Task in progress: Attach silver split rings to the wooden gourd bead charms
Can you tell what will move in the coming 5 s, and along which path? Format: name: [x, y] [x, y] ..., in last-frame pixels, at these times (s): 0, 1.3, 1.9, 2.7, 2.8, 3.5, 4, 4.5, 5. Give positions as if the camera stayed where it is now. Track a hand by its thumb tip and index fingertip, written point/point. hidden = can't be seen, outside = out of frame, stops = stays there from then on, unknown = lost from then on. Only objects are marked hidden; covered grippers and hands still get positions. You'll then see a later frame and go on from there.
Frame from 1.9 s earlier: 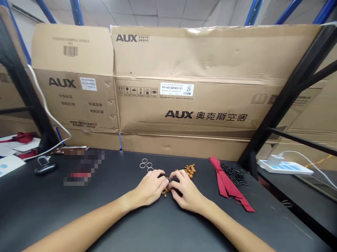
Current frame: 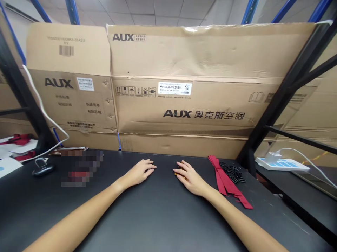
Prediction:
silver split ring: hidden [146, 166] [146, 166] [146, 166] [146, 166] [146, 166] [146, 167] [152, 170] [157, 174]
left hand: [154, 170]/[156, 168] [165, 187]/[164, 172] [165, 186]/[164, 173] unknown

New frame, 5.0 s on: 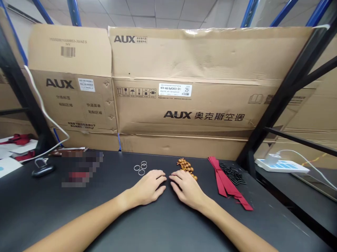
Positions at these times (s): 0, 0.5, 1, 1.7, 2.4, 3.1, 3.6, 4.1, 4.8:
silver split ring: [158, 174] [164, 178] [164, 184] [167, 186] [164, 183] [166, 183] [166, 185] [167, 185] [166, 182]
wooden gourd bead charm: [193, 176] [185, 176] [175, 180] [175, 182] [174, 183] [171, 184] [170, 185] [173, 185] [172, 182]
left hand: [165, 187]/[169, 180] [164, 187]/[167, 182] [166, 188]/[167, 188] stops
right hand: [174, 182]/[169, 178] [190, 176]/[188, 176] [175, 179]/[176, 184] [176, 183]/[177, 187] [174, 182]/[176, 187] [171, 186]/[171, 190] [170, 187]/[172, 191] [173, 183]/[174, 186] [174, 181]/[173, 184]

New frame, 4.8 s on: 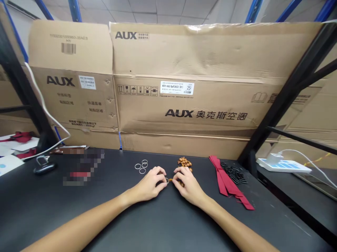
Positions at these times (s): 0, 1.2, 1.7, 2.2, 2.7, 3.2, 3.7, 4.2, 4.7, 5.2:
silver split ring: [166, 181] hidden hidden [166, 182] [163, 178] [164, 155] stops
silver split ring: [142, 171] [142, 171] [142, 171] [142, 171] [142, 171] [142, 171] [142, 171] [142, 171] [142, 171] [152, 174]
wooden gourd bead charm: [173, 181] [175, 184] [175, 184] [175, 182] [171, 181] [164, 157] stops
left hand: [166, 183]/[167, 187] [166, 185]/[167, 187] [167, 186]/[167, 187] [166, 184]/[166, 187] [163, 181]/[158, 186] [164, 183]/[166, 177] [164, 182]/[166, 178] [164, 182]/[166, 179] [164, 183]/[163, 180] [166, 184]/[167, 181]
right hand: [174, 179]/[174, 183] [173, 182]/[172, 186] [174, 182]/[173, 185] [174, 179]/[174, 182] [174, 182]/[181, 195] [172, 185]/[168, 179] [170, 188]/[167, 177] [170, 188]/[167, 177] [173, 182]/[170, 177] [186, 173]/[184, 172]

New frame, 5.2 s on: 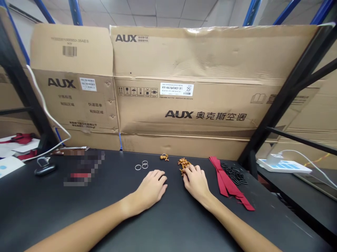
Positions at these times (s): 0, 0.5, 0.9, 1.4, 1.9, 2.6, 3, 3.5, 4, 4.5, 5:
silver split ring: [152, 174] [163, 177] [163, 181] [164, 182] [167, 185] hidden hidden hidden hidden hidden hidden
wooden gourd bead charm: [184, 171] [176, 180] [176, 181] [175, 182] [176, 186] [174, 187] [174, 188] [175, 189] [176, 190] [171, 189] [171, 187]
left hand: [166, 185]/[167, 182] [164, 184]/[166, 182] [163, 181]/[164, 185] [164, 181]/[165, 184] [165, 181]/[165, 187] [168, 183]/[167, 187] [167, 180]/[166, 185] [169, 185]/[167, 189] stops
right hand: [186, 174]/[184, 173] [178, 178]/[177, 181] [176, 178]/[174, 181] [174, 180]/[174, 183] [171, 186]/[167, 181] [170, 188]/[168, 189] [169, 188]/[167, 189] [171, 185]/[170, 189] [178, 193]/[175, 187] [174, 187]/[172, 189] [172, 188]/[172, 188]

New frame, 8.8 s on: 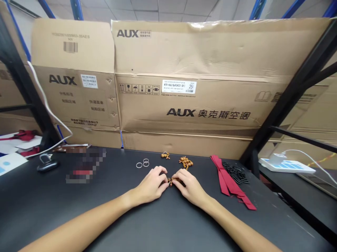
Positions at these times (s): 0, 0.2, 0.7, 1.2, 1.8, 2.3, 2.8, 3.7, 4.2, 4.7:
silver split ring: hidden hidden hidden hidden [166, 179] [161, 156] stops
silver split ring: [146, 165] [146, 165] [146, 165] [146, 165] [146, 165] [146, 165] [146, 165] [146, 164] [158, 168] [170, 175]
silver split ring: [146, 161] [146, 161] [146, 161] [146, 161] [146, 161] [146, 161] [146, 161] [146, 161] [158, 166] [167, 171]
wooden gourd bead charm: [172, 182] [170, 184] [170, 184] [170, 184] [172, 181] [166, 153] stops
left hand: [168, 183]/[167, 186] [167, 182]/[167, 185] [168, 182]/[168, 186] [168, 183]/[168, 186] [167, 183]/[163, 186] [167, 182]/[165, 172] [167, 186]/[168, 174] [168, 185]/[165, 171] [168, 188]/[170, 178] [168, 186]/[170, 174]
right hand: [175, 180]/[173, 181] [173, 183]/[170, 184] [173, 182]/[170, 183] [173, 182]/[170, 184] [175, 180]/[179, 187] [173, 183]/[171, 174] [172, 188]/[170, 173] [172, 188]/[170, 174] [172, 188]/[170, 174] [172, 190]/[168, 176]

